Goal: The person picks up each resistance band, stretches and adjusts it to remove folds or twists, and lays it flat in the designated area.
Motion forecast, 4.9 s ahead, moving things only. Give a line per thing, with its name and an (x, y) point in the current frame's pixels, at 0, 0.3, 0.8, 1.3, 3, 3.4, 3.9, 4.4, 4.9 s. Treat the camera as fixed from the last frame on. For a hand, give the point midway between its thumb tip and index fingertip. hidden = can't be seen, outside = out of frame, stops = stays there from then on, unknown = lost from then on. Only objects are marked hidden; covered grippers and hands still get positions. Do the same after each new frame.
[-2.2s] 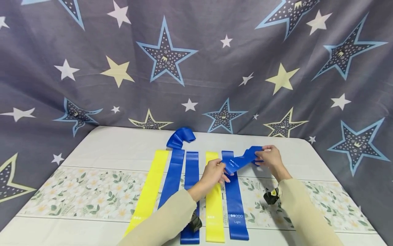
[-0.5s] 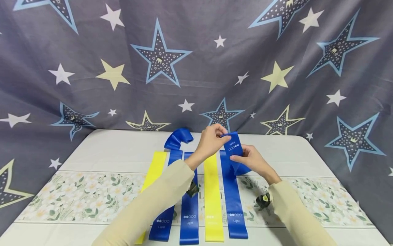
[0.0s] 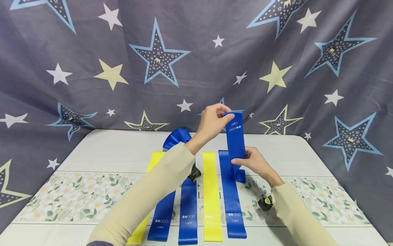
blue resistance band: (236, 147) (237, 142) (240, 147) (245, 159) (262, 170) (259, 174) (255, 181) (253, 185) (253, 186)
left hand: (228, 114) (232, 103) (228, 97) (232, 108) (218, 160) (235, 201) (261, 231) (265, 234) (256, 220)
right hand: (228, 156) (230, 156) (237, 169) (248, 194) unknown

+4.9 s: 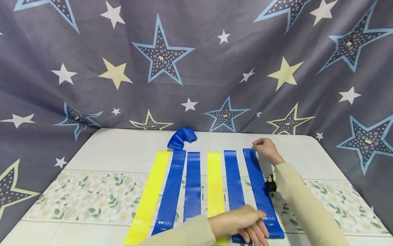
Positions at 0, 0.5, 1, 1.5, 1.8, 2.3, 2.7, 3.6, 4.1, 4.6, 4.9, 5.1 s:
blue resistance band: (182, 137) (182, 137) (182, 137) (182, 137) (183, 135) (185, 133) (191, 132) (211, 143) (214, 144) (210, 148) stops
left hand: (262, 226) (221, 180) (182, 152) (165, 143) (169, 143) (174, 124) (186, 118) (203, 133) (207, 135) (210, 137) (211, 134) (211, 132)
right hand: (249, 145) (247, 150) (240, 156) (236, 162) (234, 165) (234, 168) (226, 164) (216, 136) (223, 134) (223, 135) (217, 134) (215, 136)

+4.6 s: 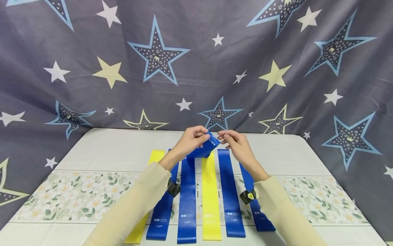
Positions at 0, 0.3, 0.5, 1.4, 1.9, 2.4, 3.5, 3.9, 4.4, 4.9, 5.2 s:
blue resistance band: (204, 146) (204, 144) (205, 146) (211, 149) (219, 155) (216, 152) (216, 152) (217, 154) (214, 149) (216, 147) (217, 142)
left hand: (205, 135) (206, 132) (206, 130) (210, 137) (217, 143) (216, 135) (210, 121) (204, 123) (209, 123) (217, 121) (219, 113)
right hand: (217, 134) (212, 132) (210, 134) (218, 129) (224, 132) (224, 126) (224, 125) (223, 124) (224, 122) (229, 123) (228, 140)

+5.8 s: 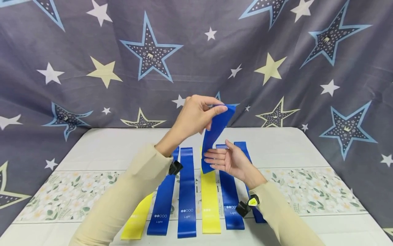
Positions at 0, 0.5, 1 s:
blue resistance band: (212, 136) (209, 145) hidden
left hand: (222, 108) (225, 116) unknown
right hand: (212, 145) (204, 153) unknown

